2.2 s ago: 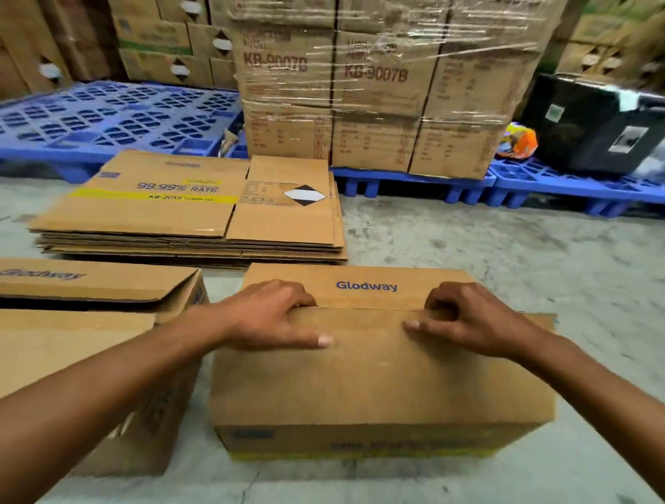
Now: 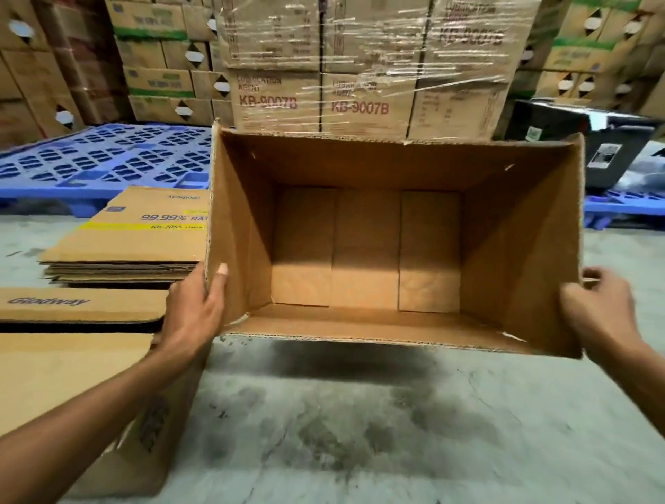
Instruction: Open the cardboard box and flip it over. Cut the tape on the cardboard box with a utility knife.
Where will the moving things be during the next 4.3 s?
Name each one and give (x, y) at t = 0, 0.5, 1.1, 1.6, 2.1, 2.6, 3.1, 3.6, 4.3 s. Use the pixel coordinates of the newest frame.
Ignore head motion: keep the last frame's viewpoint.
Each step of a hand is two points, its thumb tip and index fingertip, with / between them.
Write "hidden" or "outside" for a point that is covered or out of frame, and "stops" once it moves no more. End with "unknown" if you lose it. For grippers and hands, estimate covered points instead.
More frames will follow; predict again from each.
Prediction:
Glodway KB-2055 cardboard box with yellow stripe: (390, 244) (387, 252) (384, 262) (368, 322) (350, 328) stops
utility knife with white-wrapped handle: outside outside outside outside outside outside outside (394, 297) (472, 289)

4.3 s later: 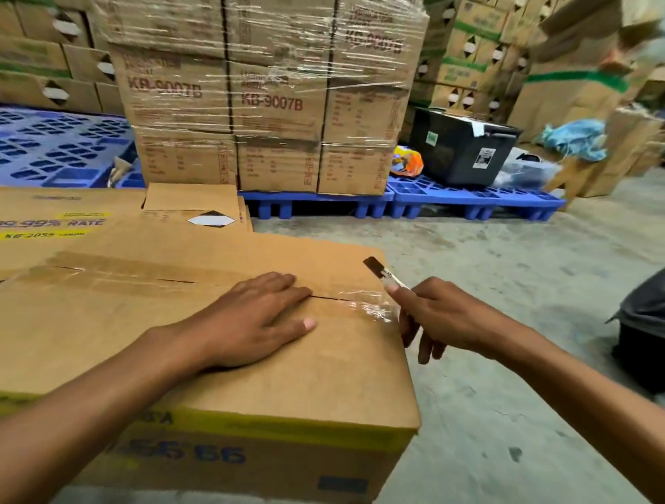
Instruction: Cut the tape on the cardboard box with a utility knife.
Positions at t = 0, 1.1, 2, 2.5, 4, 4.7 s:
Glodway KB-2055 cardboard box with yellow stripe: (203, 358) (277, 360) (258, 349) (238, 351) (230, 357) (294, 332)
utility knife with white-wrapped handle: (388, 277) (428, 298) (443, 285) (382, 291) (410, 277) (387, 277)
left hand: (318, 318)/(321, 279) (393, 263)/(360, 249) (350, 276)/(351, 270) (328, 306)/(320, 296) (237, 277)/(219, 260) (212, 246)/(172, 226)
right hand: (389, 283)/(399, 332) (422, 291)/(417, 304) (435, 282)/(433, 291) (379, 286)/(365, 284) (408, 277)/(405, 297) (391, 280)/(387, 289)

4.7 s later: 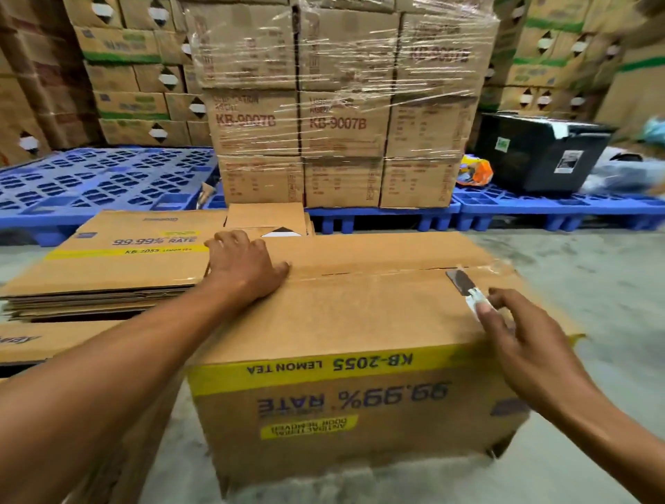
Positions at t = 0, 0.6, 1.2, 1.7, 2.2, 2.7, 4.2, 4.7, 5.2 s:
Glodway KB-2055 cardboard box with yellow stripe: (369, 348) (357, 372) (383, 404) (354, 391) (347, 398) (338, 397) (367, 369) (380, 373) (379, 376)
utility knife with white-wrapped handle: (473, 296) (501, 313) (410, 268) (421, 310) (410, 361) (389, 373) (542, 356) (576, 420) (575, 416)
left hand: (289, 262)/(255, 244) (310, 277)/(281, 296) (286, 346)/(227, 385) (357, 312)/(345, 288) (357, 309)/(345, 286) (358, 311)/(334, 280) (445, 297)/(432, 286) (555, 350)/(488, 295) (543, 335)/(492, 299)
right hand: (475, 299)/(469, 308) (503, 307)/(489, 323) (413, 264)/(411, 280) (420, 310)/(427, 327) (410, 353)/(420, 373) (393, 360)/(415, 365) (540, 340)/(517, 360) (581, 410)/(563, 422) (579, 405)/(561, 425)

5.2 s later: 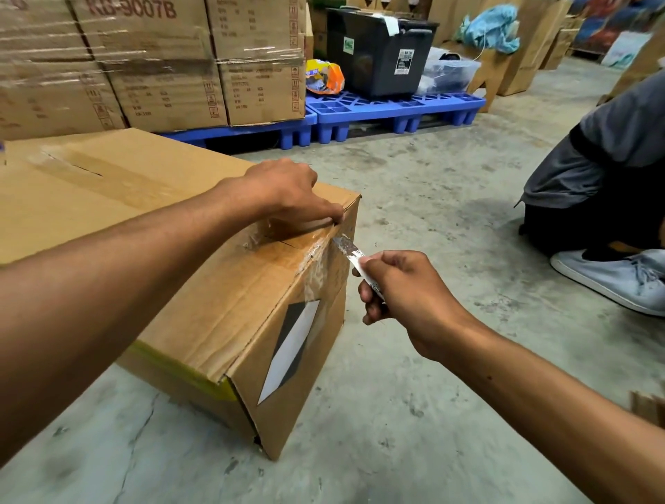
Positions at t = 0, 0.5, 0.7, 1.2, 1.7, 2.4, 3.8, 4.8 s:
Glodway KB-2055 cardboard box with yellow stripe: (208, 289) (211, 289) (212, 289) (202, 293) (182, 282) (221, 277) (136, 271) (161, 281)
utility knife with white-wrapped handle: (359, 265) (344, 258) (335, 266) (345, 269) (315, 209) (326, 162) (222, 445) hidden
left hand: (346, 209)/(309, 189) (347, 209)/(309, 188) (346, 209)/(308, 187) (337, 202)/(305, 190) (213, 255)/(219, 209) (48, 202)/outside (188, 223)/(177, 179) (44, 222)/outside
right hand: (362, 256)/(350, 276) (349, 251)/(342, 277) (336, 258)/(334, 288) (350, 260)/(347, 286) (324, 194)/(305, 206) (333, 161)/(335, 182) (258, 432)/(259, 436) (243, 178)/(263, 170)

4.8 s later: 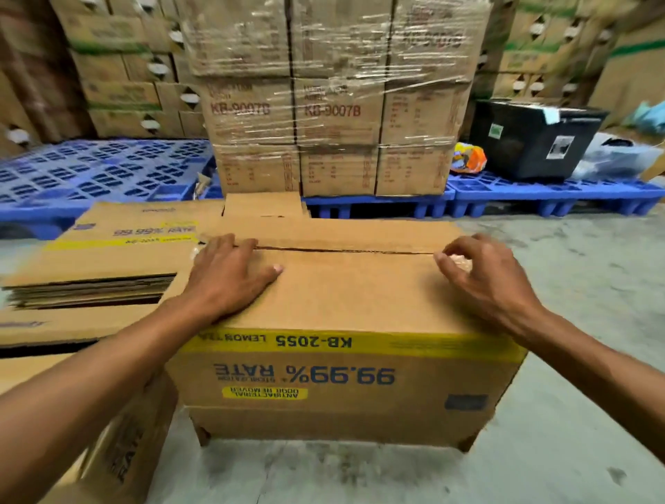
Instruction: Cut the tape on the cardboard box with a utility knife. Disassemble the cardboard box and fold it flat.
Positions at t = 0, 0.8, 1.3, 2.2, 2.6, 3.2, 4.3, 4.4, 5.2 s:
Glodway KB-2055 cardboard box with yellow stripe: (343, 327) (356, 297) (351, 322) (360, 356) (363, 350) (367, 339) (364, 382) (359, 383) (342, 383)
left hand: (280, 264)/(255, 239) (202, 286)/(197, 292) (210, 377)/(198, 387) (328, 334)/(293, 306) unknown
right hand: (432, 256)/(444, 250) (461, 319)/(475, 300) (454, 389)/(467, 383) (410, 352)/(416, 349) unknown

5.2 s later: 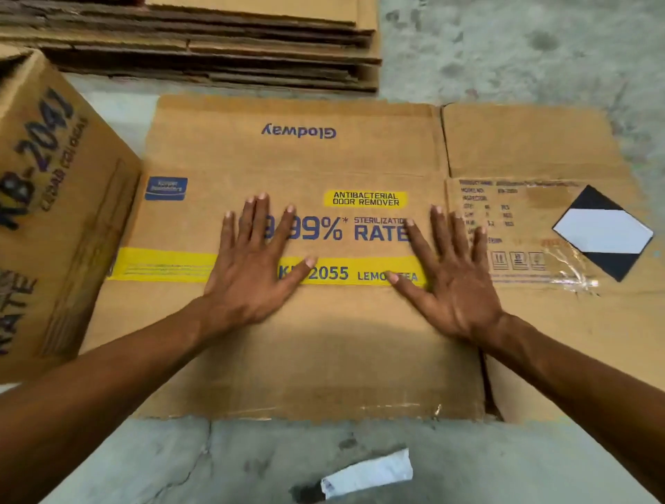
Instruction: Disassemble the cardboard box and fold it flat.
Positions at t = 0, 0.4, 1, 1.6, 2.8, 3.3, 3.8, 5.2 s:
Glodway KB-2055 cardboard box with yellow stripe: (374, 258) (376, 261) (383, 256) (400, 275) (410, 267) (422, 252) (498, 243) hidden
left hand: (310, 258)/(289, 203) (344, 249)/(310, 197) (426, 296)/(414, 237) (280, 436)/(330, 358) (220, 397)/(331, 373) (213, 341)/(304, 329) (252, 226)/(242, 213) unknown
right hand: (392, 276)/(409, 221) (415, 262)/(429, 206) (487, 278)/(504, 233) (509, 429)/(445, 356) (526, 394)/(458, 346) (616, 384)/(538, 341) (616, 348)/(633, 256) unknown

